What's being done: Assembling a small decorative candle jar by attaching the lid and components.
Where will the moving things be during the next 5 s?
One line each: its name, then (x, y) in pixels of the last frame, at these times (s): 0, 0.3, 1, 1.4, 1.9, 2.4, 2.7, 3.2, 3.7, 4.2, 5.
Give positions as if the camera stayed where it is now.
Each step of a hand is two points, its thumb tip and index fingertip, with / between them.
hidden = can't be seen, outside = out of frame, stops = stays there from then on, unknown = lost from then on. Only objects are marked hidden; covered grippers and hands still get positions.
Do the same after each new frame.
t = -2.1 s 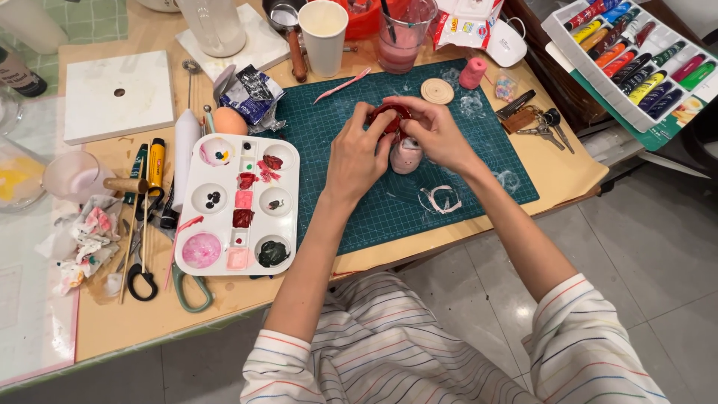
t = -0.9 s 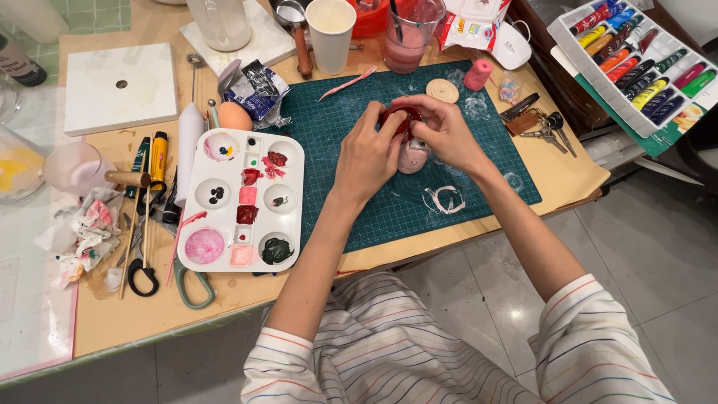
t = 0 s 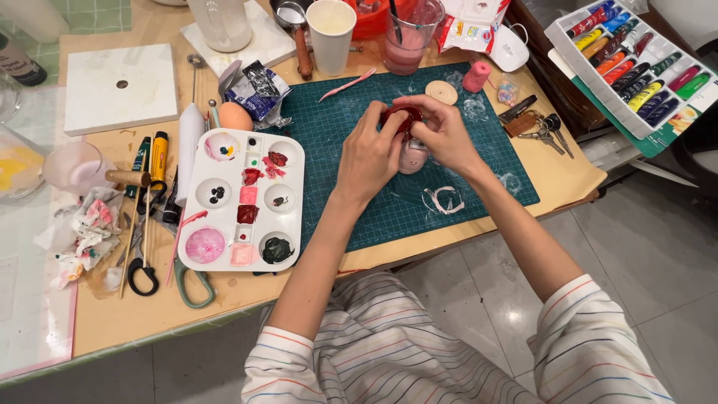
left hand: (401, 134)/(403, 113) (400, 134)/(400, 112) (401, 133)/(402, 114) (401, 133)/(404, 113) (399, 135)/(410, 120) (396, 124)/(403, 98) (398, 125)/(402, 94) (391, 119)/(398, 96) (390, 118)/(397, 99) (393, 113)/(400, 98) (406, 104)/(403, 101)

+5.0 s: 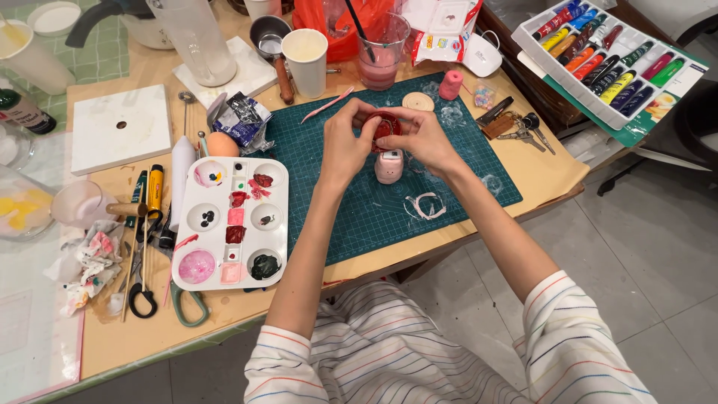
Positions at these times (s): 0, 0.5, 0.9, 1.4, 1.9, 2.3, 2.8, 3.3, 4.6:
left hand: (376, 117)/(373, 115) (395, 145)/(364, 99) (399, 161)/(395, 152) (397, 165)/(394, 156) (397, 163)/(393, 154) (398, 162)/(394, 151) (398, 163)/(394, 152) (398, 163)/(395, 156) (374, 142)/(368, 122)

